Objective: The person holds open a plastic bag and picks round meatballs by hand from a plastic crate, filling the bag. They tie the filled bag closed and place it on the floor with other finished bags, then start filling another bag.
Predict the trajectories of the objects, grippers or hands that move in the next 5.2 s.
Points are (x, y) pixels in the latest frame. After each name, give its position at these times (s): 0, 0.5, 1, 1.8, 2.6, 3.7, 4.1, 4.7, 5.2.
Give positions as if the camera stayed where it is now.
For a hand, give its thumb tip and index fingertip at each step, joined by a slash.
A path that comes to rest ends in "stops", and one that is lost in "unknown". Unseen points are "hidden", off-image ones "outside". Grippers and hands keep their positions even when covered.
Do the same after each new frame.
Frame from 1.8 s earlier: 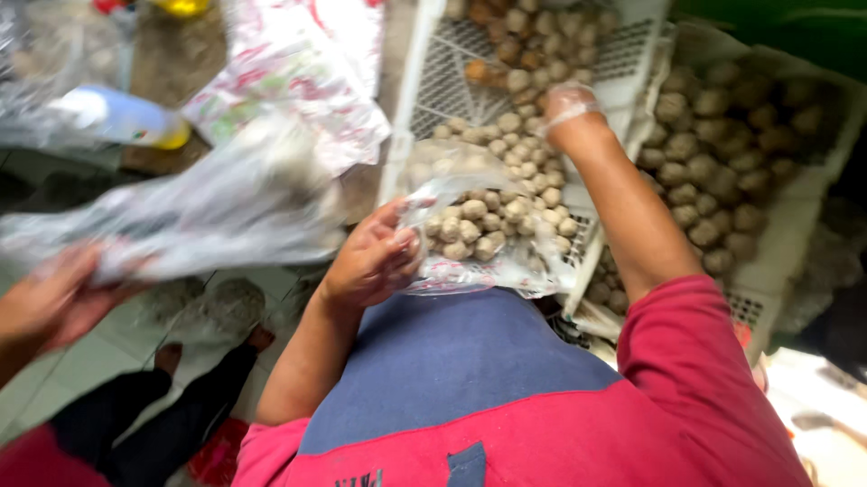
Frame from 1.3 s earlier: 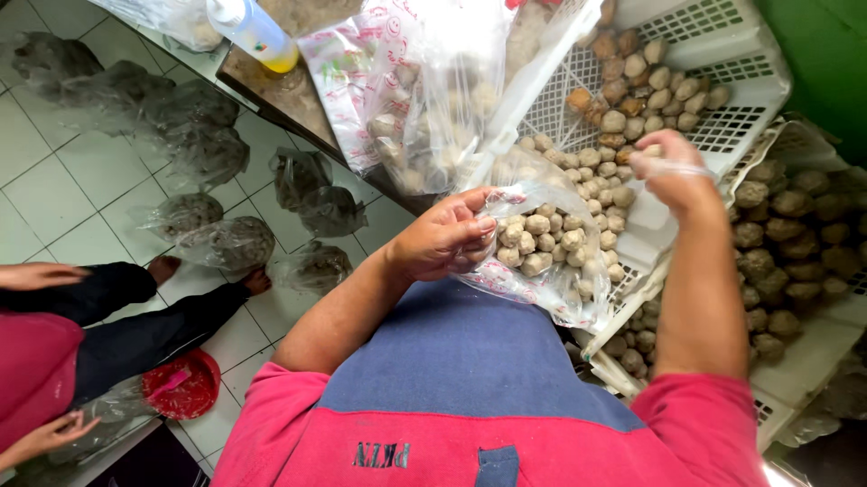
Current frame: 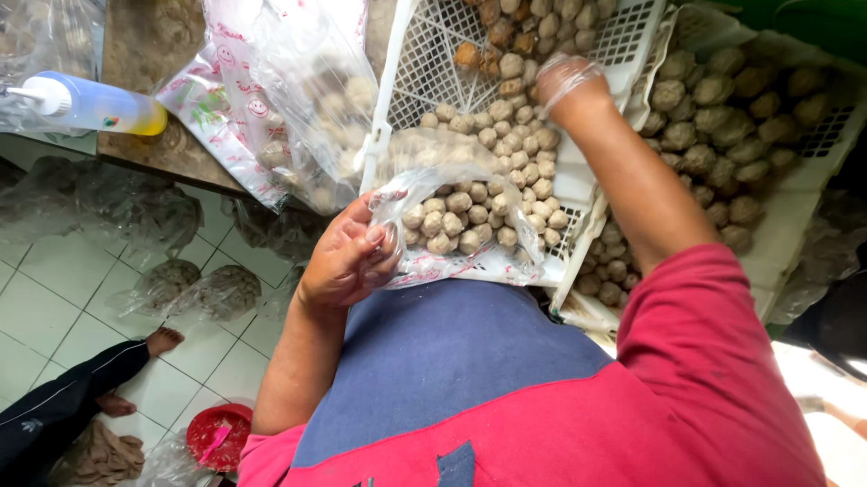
clear plastic bag of meatballs: (457, 216) (461, 219) (468, 226) (462, 236) (461, 227) (455, 229) (470, 231) (469, 226) (464, 226)
left hand: (376, 231)/(402, 193) (383, 242)/(408, 203) (384, 244)/(408, 203) (385, 240)/(405, 220) (384, 238)/(405, 226) (383, 249)/(407, 216) (384, 249)/(407, 220) (384, 246)/(404, 215) (380, 244)/(402, 214)
right hand: (556, 86)/(556, 81) (493, 162)/(481, 159) (529, 117)/(515, 99) (525, 263)/(541, 243) (558, 276)/(553, 268) (478, 254)/(456, 229) (550, 47)/(540, 28) (512, 101)/(511, 99) (529, 83)/(522, 70)

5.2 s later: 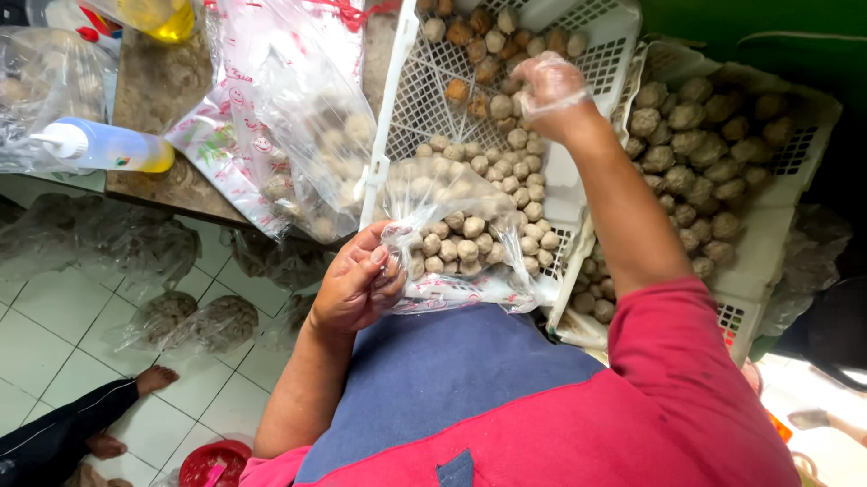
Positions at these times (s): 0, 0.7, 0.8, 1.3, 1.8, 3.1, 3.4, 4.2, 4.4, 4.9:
clear plastic bag of meatballs: (455, 235) (455, 233) (454, 231) (452, 235) (431, 226) (441, 226) (438, 228) (439, 241) stops
left hand: (379, 253)/(399, 226) (383, 251)/(404, 226) (384, 251)/(406, 226) (382, 254)/(403, 225) (372, 247)/(396, 224) (365, 238)/(386, 209) (362, 234)/(383, 200) (364, 245)/(388, 203) (370, 250)/(393, 208) (365, 249)/(386, 205)
right hand: (510, 109)/(503, 98) (509, 56)/(510, 49) (512, 57)/(511, 43) (517, 60)/(518, 43) (456, 249)/(432, 230) (439, 60)/(444, 54) (431, 41)/(421, 16) (534, 153)/(526, 137) (525, 157)/(514, 144) (530, 182)/(520, 169)

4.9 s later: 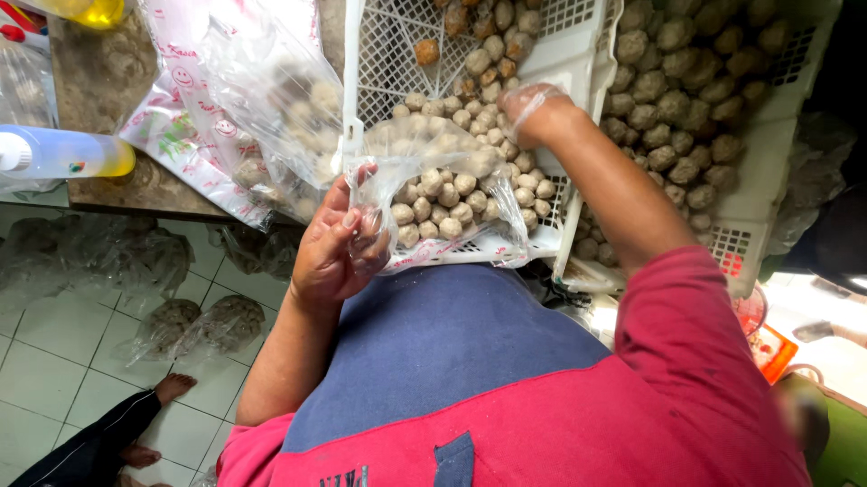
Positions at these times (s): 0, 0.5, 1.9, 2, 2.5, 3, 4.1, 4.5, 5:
clear plastic bag of meatballs: (442, 196) (437, 212) (453, 208) (450, 206) (453, 210) (447, 209) (444, 207) (454, 207) (437, 209)
left hand: (352, 216)/(368, 165) (365, 221)/(378, 165) (360, 238)/(357, 178) (359, 240)/(356, 182) (380, 228)/(379, 166) (373, 238)/(364, 174) (380, 246)/(366, 176) (377, 247)/(366, 177) (390, 242)/(376, 173)
right hand: (523, 123)/(510, 111) (540, 111)/(542, 108) (542, 167)/(535, 156) (539, 162)/(532, 153) (540, 162)/(525, 152) (463, 192)/(457, 182) (446, 231)/(425, 210) (538, 127)/(532, 118) (458, 231)/(444, 198)

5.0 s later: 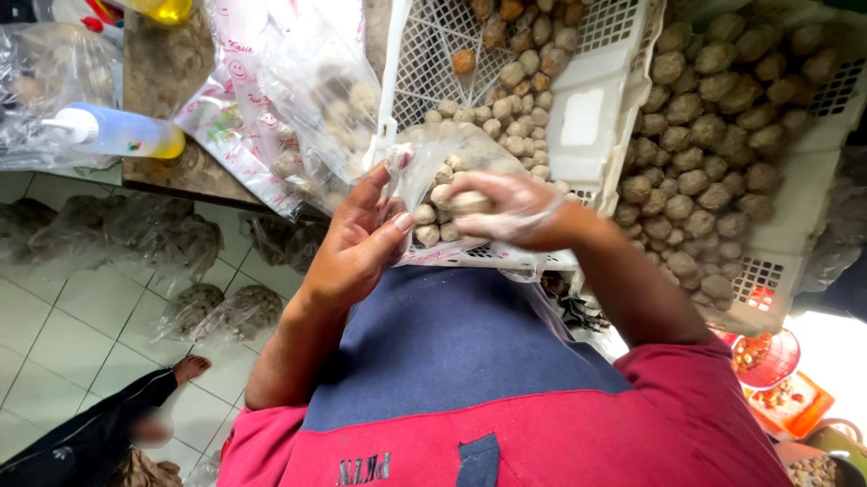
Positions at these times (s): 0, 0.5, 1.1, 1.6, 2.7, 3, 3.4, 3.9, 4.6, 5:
left hand: (405, 224)/(398, 157) (393, 237)/(390, 171) (396, 233)/(396, 168) (384, 240)/(380, 175) (411, 224)/(408, 157) (396, 233)/(390, 159) (389, 236)/(380, 162) (392, 234)/(386, 163) (379, 240)/(371, 168) (381, 243)/(373, 173)
right hand: (473, 223)/(463, 191) (513, 129)/(496, 112) (486, 219)/(472, 191) (523, 125)/(513, 111) (525, 189)/(503, 169) (469, 208)/(458, 163) (550, 116)/(545, 111) (518, 110)/(517, 108) (531, 161)/(515, 144) (547, 198)/(528, 166)

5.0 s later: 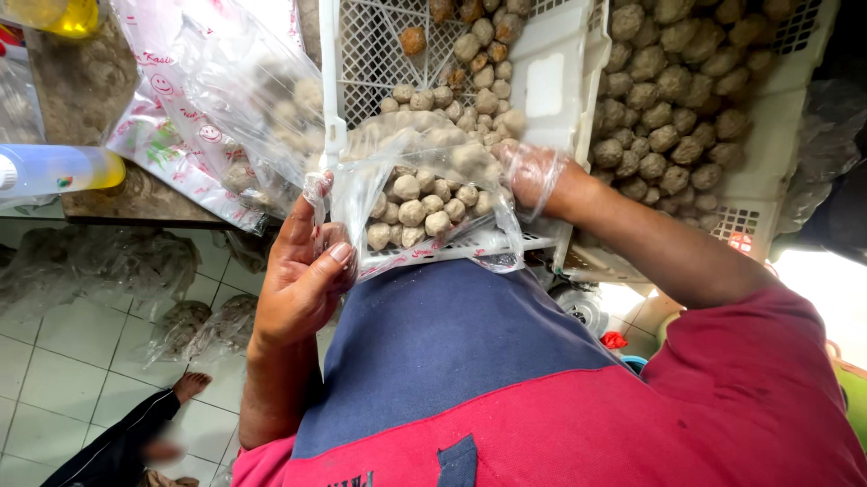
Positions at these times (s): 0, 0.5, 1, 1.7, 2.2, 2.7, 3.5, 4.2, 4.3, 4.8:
left hand: (342, 254)/(322, 178) (345, 253)/(321, 178) (349, 247)/(329, 171) (356, 250)/(341, 172) (356, 249)/(339, 172) (375, 244)/(359, 165) (363, 255)/(349, 178) (356, 259)/(342, 183) stops
right hand: (518, 174)/(494, 142) (521, 58)/(494, 36) (481, 94)/(453, 80) (488, 118)/(477, 117) (530, 111)/(527, 105) (420, 223)/(400, 186) (501, 139)/(491, 134) (517, 87)/(506, 76) (522, 97)/(499, 83) (493, 91)/(492, 92)

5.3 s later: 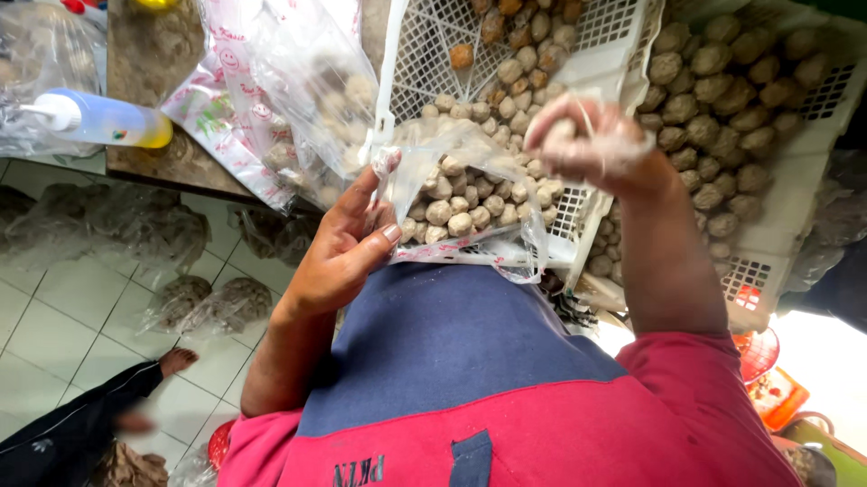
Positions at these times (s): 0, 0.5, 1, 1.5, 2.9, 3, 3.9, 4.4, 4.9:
left hand: (395, 238)/(389, 162) (398, 235)/(395, 157) (390, 241)/(385, 165) (394, 240)/(391, 163) (397, 249)/(399, 174) (396, 248)/(396, 174) (398, 241)/(399, 164) (412, 242)/(428, 170) (403, 244)/(410, 165)
right hand: (528, 153)/(521, 149) (523, 205)/(500, 177) (555, 101)/(553, 99) (513, 129)/(507, 118) (542, 159)/(536, 151) (536, 155)/(535, 146) (531, 137)/(526, 134) (514, 207)/(500, 194) (524, 165)/(516, 150)

